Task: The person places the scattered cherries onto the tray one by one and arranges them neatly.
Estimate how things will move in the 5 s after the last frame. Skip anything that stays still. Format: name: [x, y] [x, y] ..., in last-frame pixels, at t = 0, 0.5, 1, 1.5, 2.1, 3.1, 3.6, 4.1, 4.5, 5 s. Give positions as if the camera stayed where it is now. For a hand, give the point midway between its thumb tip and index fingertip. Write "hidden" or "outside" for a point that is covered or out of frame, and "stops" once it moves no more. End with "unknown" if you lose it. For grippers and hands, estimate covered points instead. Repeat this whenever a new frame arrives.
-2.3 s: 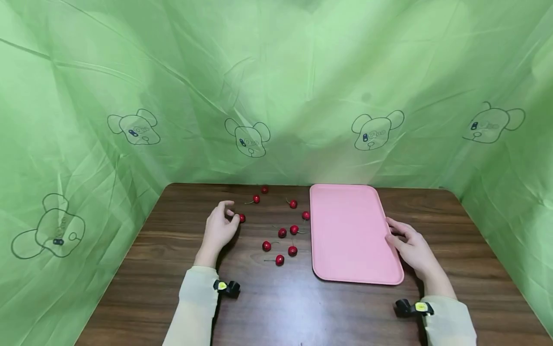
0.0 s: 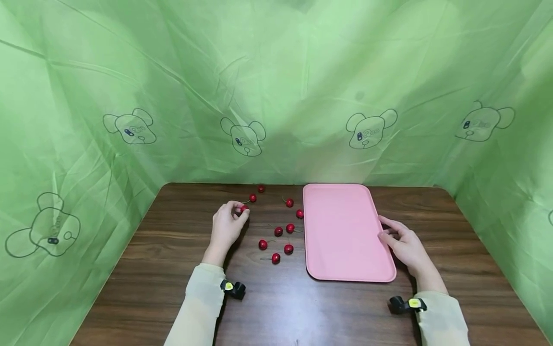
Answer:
red cherry: [244, 209] [259, 199] [291, 189] [342, 196] [366, 213] stops
left hand: [243, 210] [259, 201] [292, 190] [344, 197] [370, 215] [369, 212] [356, 204] [325, 201] [288, 197] [244, 191]

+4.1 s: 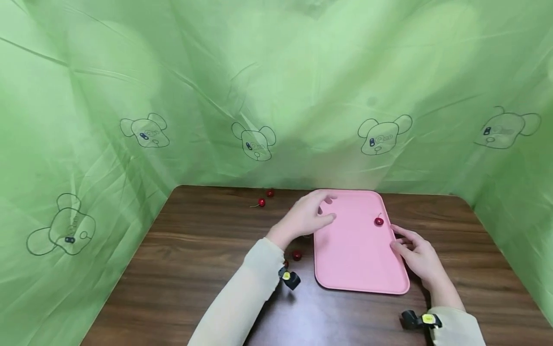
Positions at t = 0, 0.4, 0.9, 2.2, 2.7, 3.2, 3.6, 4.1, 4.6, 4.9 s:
left hand: [335, 207] [297, 202] [254, 195] [258, 204] stops

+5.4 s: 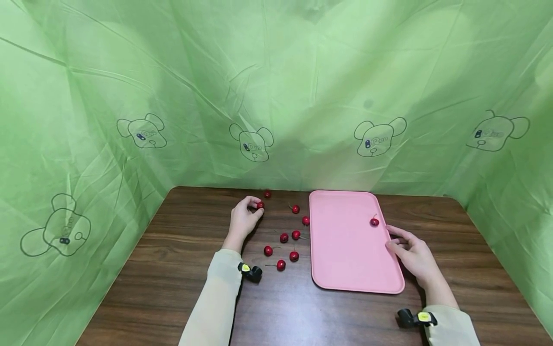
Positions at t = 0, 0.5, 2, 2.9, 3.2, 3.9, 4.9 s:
red cherry: [259, 205] [269, 201] [350, 212] [358, 220] stops
left hand: [259, 206] [270, 202] [352, 215] [360, 222] [361, 222] [362, 222] [340, 199]

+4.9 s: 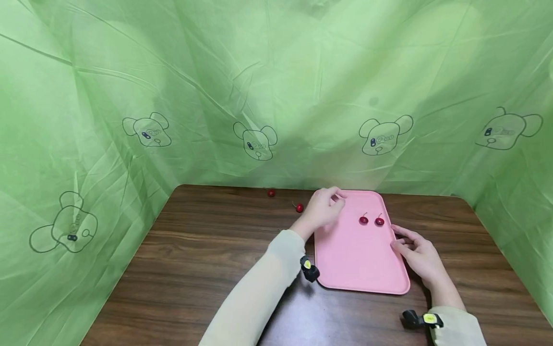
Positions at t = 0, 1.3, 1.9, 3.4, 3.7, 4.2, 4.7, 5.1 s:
left hand: [345, 198] [273, 220] [272, 238] [270, 250] stops

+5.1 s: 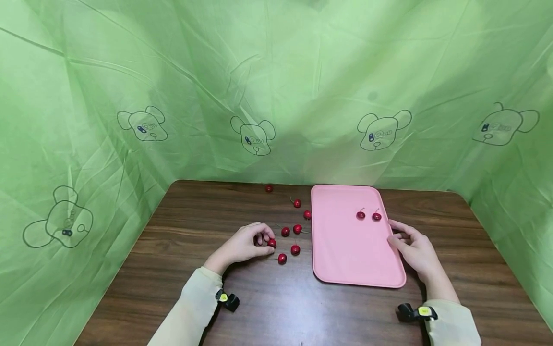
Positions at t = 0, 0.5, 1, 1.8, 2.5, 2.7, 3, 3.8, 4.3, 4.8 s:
red cherry: [271, 243] [270, 242] [269, 239] [287, 218] [321, 195] [329, 195] [339, 195] [345, 209] stops
left hand: [271, 248] [270, 246] [269, 243] [287, 222] [322, 197] [331, 196] [340, 197] [346, 211] stops

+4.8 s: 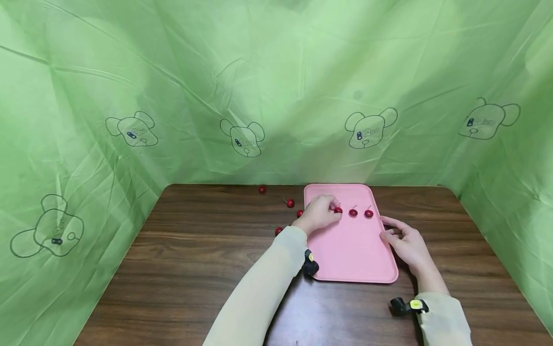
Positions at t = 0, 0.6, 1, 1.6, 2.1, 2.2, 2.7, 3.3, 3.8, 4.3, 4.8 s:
left hand: [340, 213] [340, 213] [340, 215] [332, 200] [308, 200] [305, 203] [281, 212] [274, 230] [272, 235] stops

